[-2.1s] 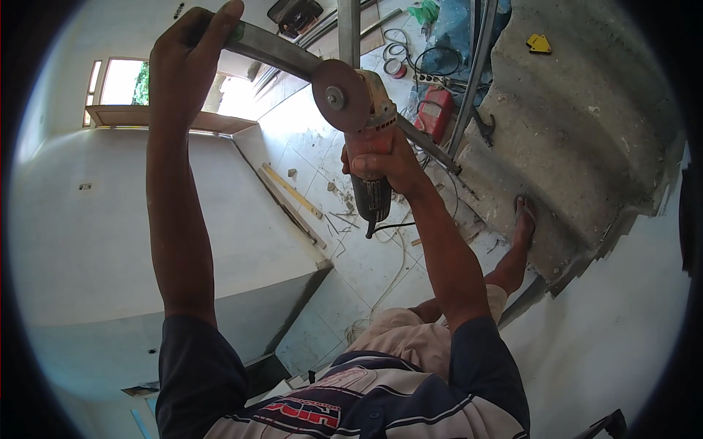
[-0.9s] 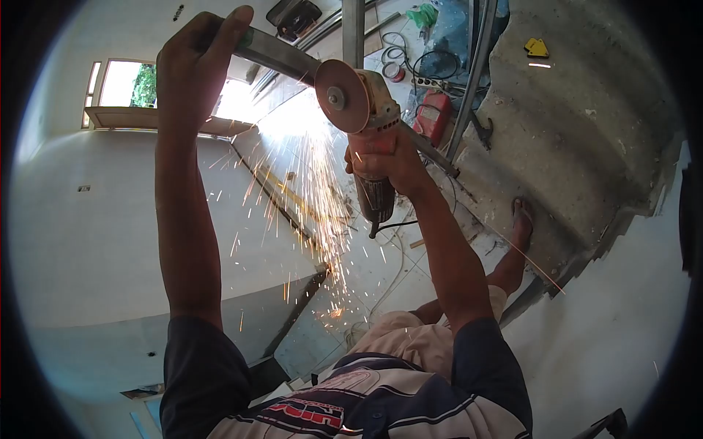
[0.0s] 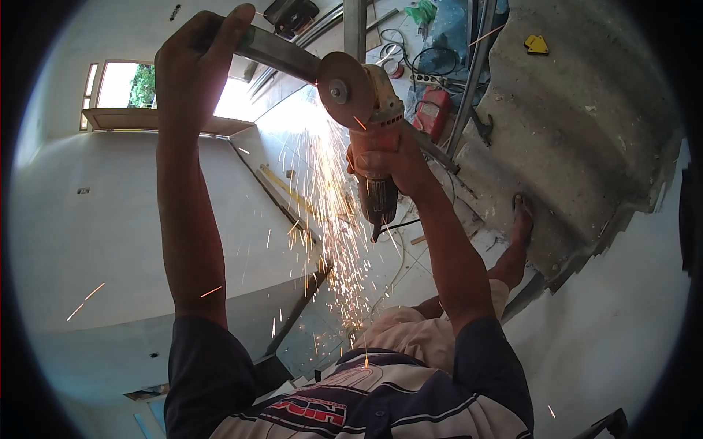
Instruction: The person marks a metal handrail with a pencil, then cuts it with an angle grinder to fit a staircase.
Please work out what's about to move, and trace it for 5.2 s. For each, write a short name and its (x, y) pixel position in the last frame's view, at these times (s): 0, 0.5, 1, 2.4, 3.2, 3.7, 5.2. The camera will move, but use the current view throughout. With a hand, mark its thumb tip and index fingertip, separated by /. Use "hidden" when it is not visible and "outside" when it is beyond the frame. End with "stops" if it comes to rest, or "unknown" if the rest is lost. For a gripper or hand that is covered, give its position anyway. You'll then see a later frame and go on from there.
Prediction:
orange angle grinder: (373, 125) (373, 124) (371, 124) (372, 116) (373, 117) (373, 111) (392, 127)
short square metal tube piece: (267, 48) (266, 48) (266, 48) (265, 47) (266, 47) (264, 49) (225, 98)
left hand: (247, 12)/(231, 41) (247, 11)/(231, 40) (251, 16)/(231, 39) (250, 12)/(229, 42) (252, 12)/(230, 42) (250, 12)/(230, 41) (200, 87)/(196, 84)
right hand: (357, 164)/(354, 140) (356, 163)/(356, 136) (354, 169)/(352, 140) (353, 157)/(354, 127) (356, 154)/(353, 138) (353, 154)/(355, 128) (380, 160)/(372, 131)

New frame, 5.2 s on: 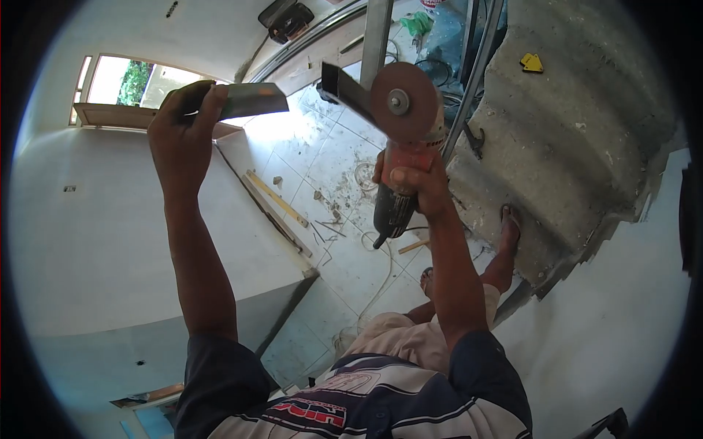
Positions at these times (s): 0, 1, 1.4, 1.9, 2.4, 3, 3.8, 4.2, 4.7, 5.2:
orange angle grinder: (408, 143) (411, 173) (360, 129) (363, 122) (314, 132) (320, 140) (311, 126) (307, 120) (320, 133) (309, 130)
short square metal tube piece: (242, 100) (267, 295) (265, 291) (240, 259) (236, 194) (234, 148) (250, 154) (255, 153) (262, 157) (266, 149)
left hand: (218, 86)/(209, 83) (271, 295)/(265, 288) (266, 294)/(259, 283) (234, 259)/(230, 251) (232, 193)/(231, 185) (231, 147)/(232, 138) (247, 153)/(250, 142) (253, 152)/(255, 142) (260, 156)/(262, 145) (262, 149)/(265, 138)
right hand: (397, 175)/(386, 145) (393, 216)/(448, 183) (380, 184)/(377, 114) (369, 175)/(382, 125) (308, 172)/(321, 138) (305, 171)/(326, 162) (295, 164)/(317, 143) (286, 164)/(318, 137) (307, 173)/(323, 141) (295, 163)/(312, 142)

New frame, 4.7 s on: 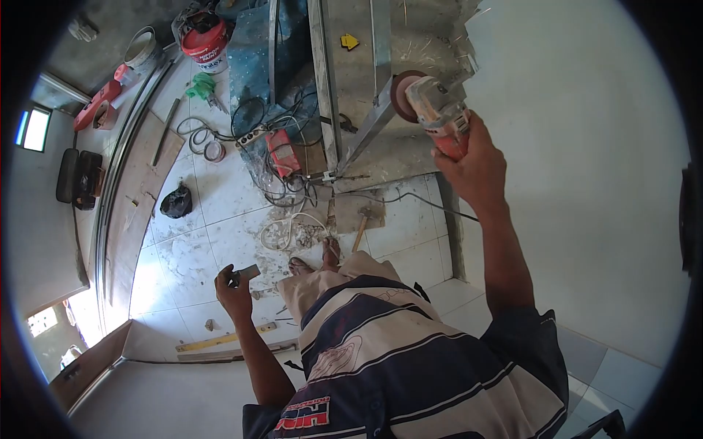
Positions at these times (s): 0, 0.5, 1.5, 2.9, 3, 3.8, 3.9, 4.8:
orange angle grinder: (440, 117) (426, 123) (387, 123) (389, 124) (391, 127) (408, 259) (406, 260) (281, 276)
short square metal tube piece: (245, 274) (241, 264) (199, 243) (191, 242) (189, 240) (242, 190) (249, 185) (269, 69)
left hand: (242, 276)/(231, 266) (238, 266)/(227, 256) (193, 244)/(189, 229) (188, 246)/(184, 231) (185, 243)/(180, 228) (234, 186)/(231, 186) (240, 182)/(236, 182) (272, 80)/(262, 85)
right hand: (440, 151)/(466, 112) (420, 158)/(451, 120) (364, 156)/(411, 133) (365, 154)/(413, 135) (366, 159)/(415, 141) (416, 246)/(415, 247) (415, 248)/(411, 251) (294, 274)/(291, 272)

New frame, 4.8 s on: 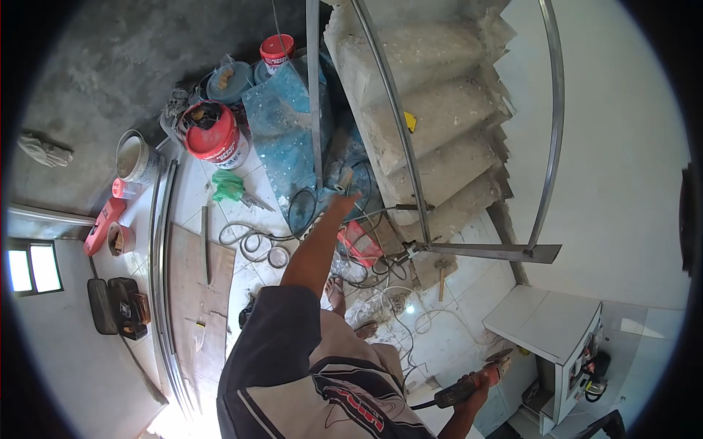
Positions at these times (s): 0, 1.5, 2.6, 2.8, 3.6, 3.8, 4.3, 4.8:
orange angle grinder: (476, 380) (464, 386) (437, 356) (441, 366) (456, 402) (452, 400) (286, 327) (223, 262)
left hand: (359, 197)/(340, 197) (430, 411)/(419, 391) (219, 237)/(213, 231) (227, 215)/(221, 209) (422, 428)/(416, 409) (432, 428)/(429, 402) (313, 351)/(299, 339) (236, 270)/(227, 275)
right hand: (487, 375)/(479, 373) (475, 389)/(474, 370) (454, 364)/(452, 350) (453, 375)/(452, 355) (459, 411)/(457, 392) (447, 406)/(445, 389) (351, 389)/(355, 373) (357, 354)/(362, 358)

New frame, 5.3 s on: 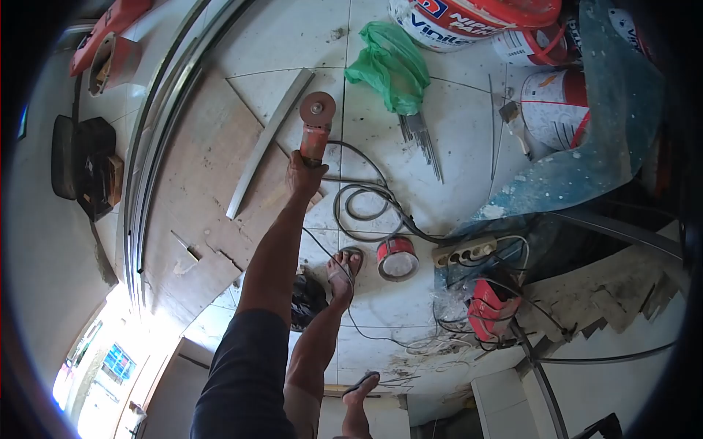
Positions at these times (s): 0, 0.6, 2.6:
right hand: (379, 379)/(378, 373) (378, 364)/(377, 364) outside

